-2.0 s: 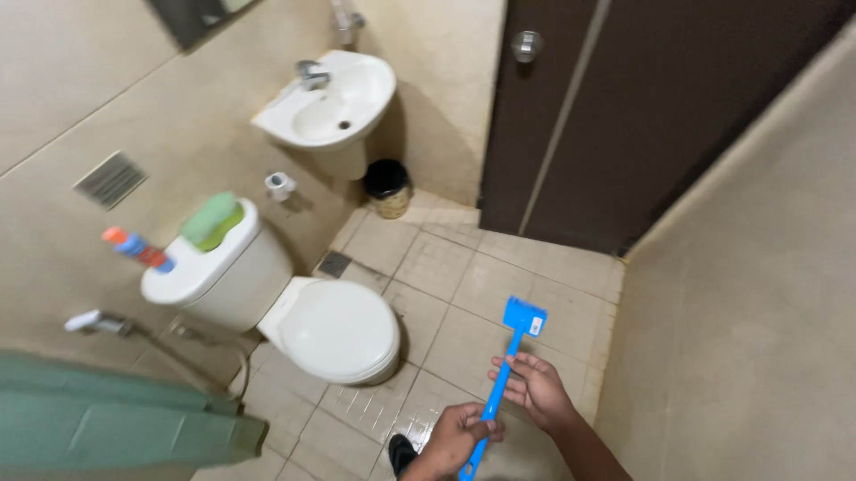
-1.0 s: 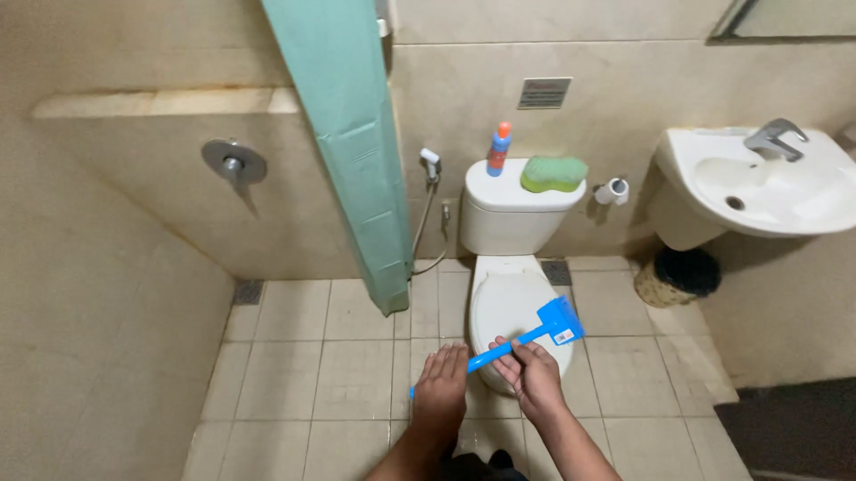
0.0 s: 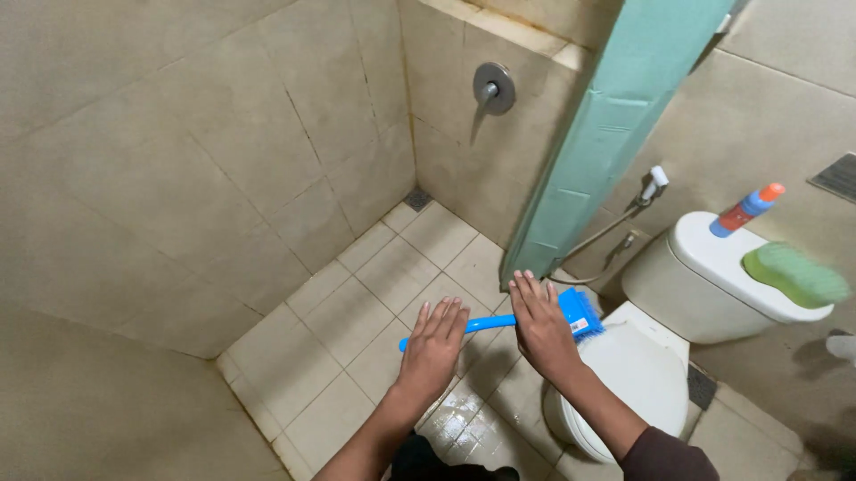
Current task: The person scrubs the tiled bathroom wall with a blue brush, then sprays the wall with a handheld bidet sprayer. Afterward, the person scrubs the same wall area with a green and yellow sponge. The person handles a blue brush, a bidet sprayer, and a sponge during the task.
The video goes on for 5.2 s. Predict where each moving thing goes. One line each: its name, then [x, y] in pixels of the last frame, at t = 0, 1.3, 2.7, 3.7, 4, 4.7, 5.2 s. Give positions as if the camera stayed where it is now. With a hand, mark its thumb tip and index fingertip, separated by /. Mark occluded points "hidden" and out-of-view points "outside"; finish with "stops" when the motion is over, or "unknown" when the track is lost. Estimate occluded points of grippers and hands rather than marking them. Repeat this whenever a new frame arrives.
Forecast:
blue long-handled scrub brush: [502, 322] [397, 177] [450, 102] [541, 84] [538, 86] [507, 120] [507, 120]
left hand: [453, 339]/[463, 308] [360, 180]/[359, 152] [423, 95]/[434, 72] [523, 84]/[525, 62] [515, 95]/[517, 71] [496, 165]/[512, 147] [485, 219]/[511, 208]
right hand: [525, 318]/[514, 282] [417, 181]/[411, 149] [459, 109]/[466, 83] [541, 89]/[550, 69] [539, 93]/[549, 71] [512, 174]/[536, 161] [491, 243]/[521, 243]

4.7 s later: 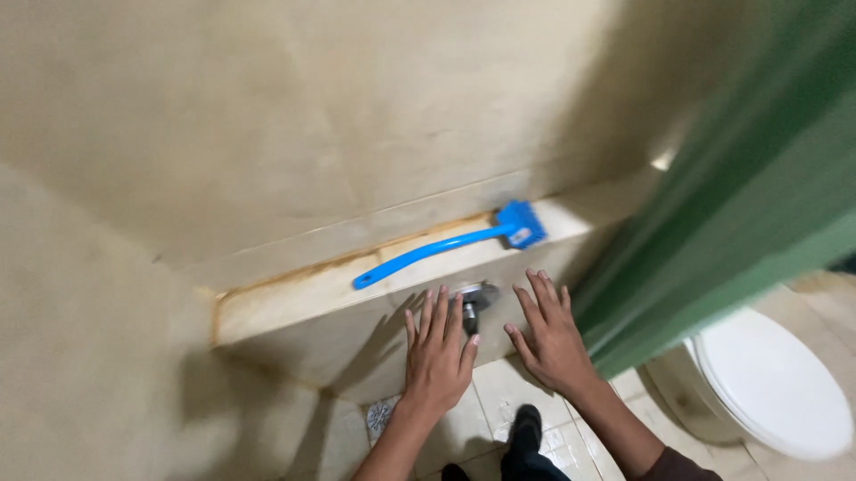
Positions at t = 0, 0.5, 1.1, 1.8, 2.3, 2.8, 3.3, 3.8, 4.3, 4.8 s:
white handheld bidet sprayer: [585, 247] [585, 247] [585, 247] [585, 247] [585, 247] [585, 247] [585, 247] [585, 247] [585, 247] [527, 139]
left hand: [475, 337]/[456, 296] [593, 429]/[588, 376] outside outside [833, 415]/[819, 365] [769, 391]/[733, 350] [620, 327]/[592, 294] [571, 247]/[548, 226] [528, 200]/[514, 186] [522, 181]/[514, 161]
right hand: [510, 328]/[517, 287] [639, 444]/[670, 406] outside outside outside [823, 390]/[828, 342] [671, 320]/[671, 278] [592, 236]/[600, 206] [528, 193]/[535, 170] [520, 159]/[519, 149]

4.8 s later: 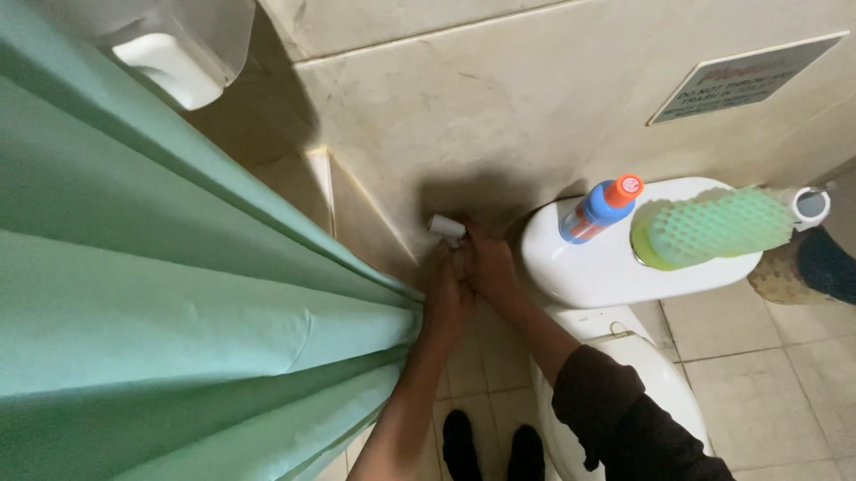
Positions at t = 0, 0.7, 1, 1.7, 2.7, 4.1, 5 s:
white handheld bidet sprayer: [449, 231] [469, 342] [530, 471] hidden hidden hidden hidden
left hand: [465, 281]/[449, 244] [478, 340]/[464, 316] [530, 417]/[513, 374] outside unknown
right hand: [461, 241]/[459, 220] [496, 359]/[486, 326] outside/[515, 397] unknown

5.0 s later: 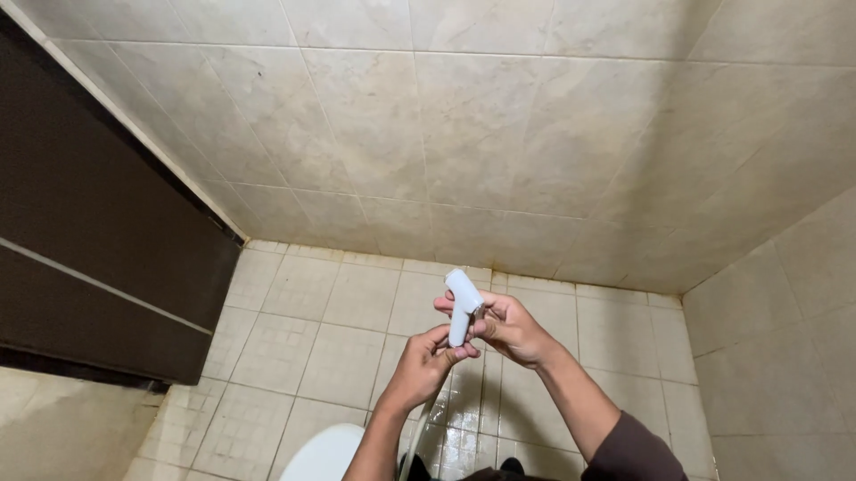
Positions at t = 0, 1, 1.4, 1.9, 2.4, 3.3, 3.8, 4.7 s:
white handheld bidet sprayer: [463, 303] [403, 306] [404, 304] [452, 301] [500, 305] [562, 324] [528, 309] [410, 293]
left hand: [468, 350]/[475, 335] [412, 361]/[426, 342] [410, 357]/[426, 349] [442, 354]/[463, 352] [483, 356]/[499, 355] [533, 369]/[550, 373] [507, 359]/[525, 360] [409, 345]/[428, 340]
right hand: [472, 326]/[449, 299] [417, 327]/[386, 298] [417, 317]/[389, 298] [464, 322]/[437, 292] [511, 326]/[487, 294] [571, 342]/[552, 311] [539, 327]/[517, 298] [421, 305]/[397, 288]

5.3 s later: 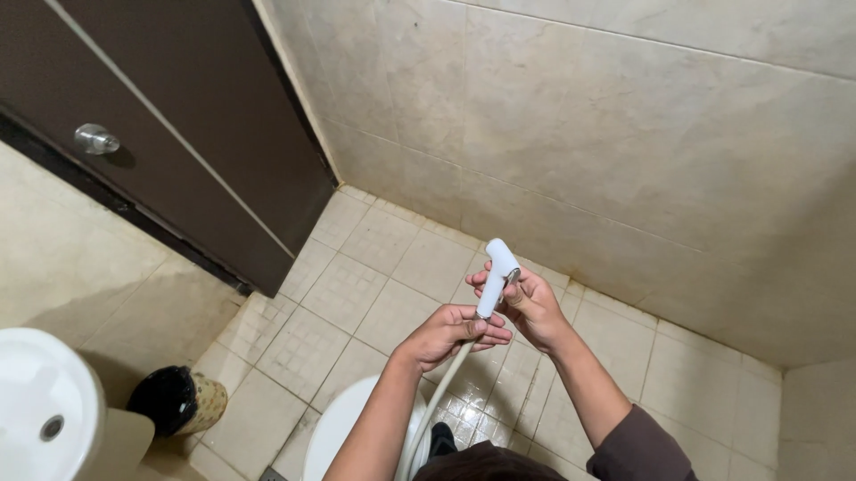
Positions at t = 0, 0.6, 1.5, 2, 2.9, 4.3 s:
white handheld bidet sprayer: [498, 274] [562, 293] [609, 324] [656, 353] [660, 354] [480, 267]
left hand: [485, 322]/[502, 322] [539, 337]/[553, 344] [574, 363]/[588, 374] [611, 387]/[625, 401] [618, 390]/[630, 402] [466, 319]/[484, 313]
right hand: [510, 286]/[486, 265] [572, 307]/[551, 283] [618, 342]/[600, 310] [662, 372]/[649, 340] [666, 375]/[651, 339] [487, 292]/[467, 257]

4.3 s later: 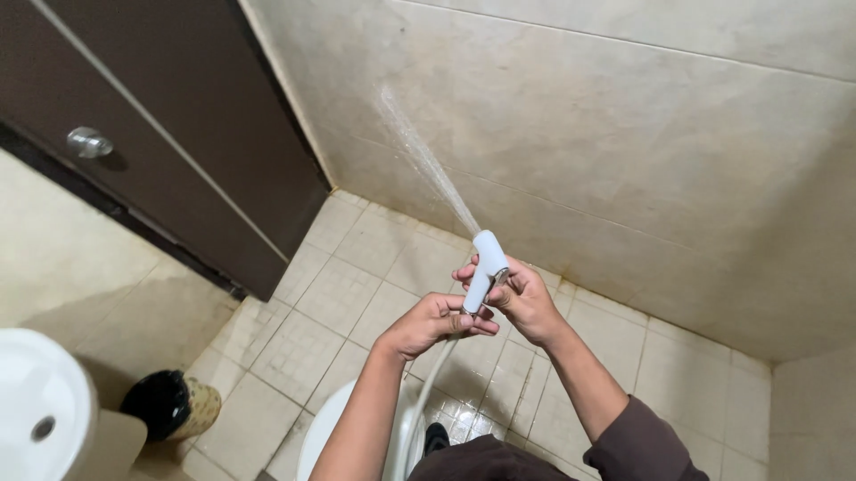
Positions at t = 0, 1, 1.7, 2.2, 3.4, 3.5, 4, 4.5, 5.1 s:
white handheld bidet sprayer: [486, 269] [508, 278] [575, 307] [627, 335] [651, 354] [649, 352] [617, 327] [566, 295] [488, 267]
left hand: [472, 318]/[489, 313] [489, 324]/[509, 322] [548, 349]/[565, 354] [588, 371]/[601, 382] [608, 386]/[620, 399] [606, 382]/[620, 397] [582, 364]/[596, 376] [542, 337]/[557, 344] [474, 312]/[491, 315]
right hand: [493, 292]/[472, 259] [506, 298]/[496, 269] [569, 323]/[565, 296] [621, 349]/[619, 321] [645, 368]/[644, 340] [647, 368]/[643, 337] [611, 340]/[607, 315] [562, 309]/[555, 286] [485, 280]/[479, 260]

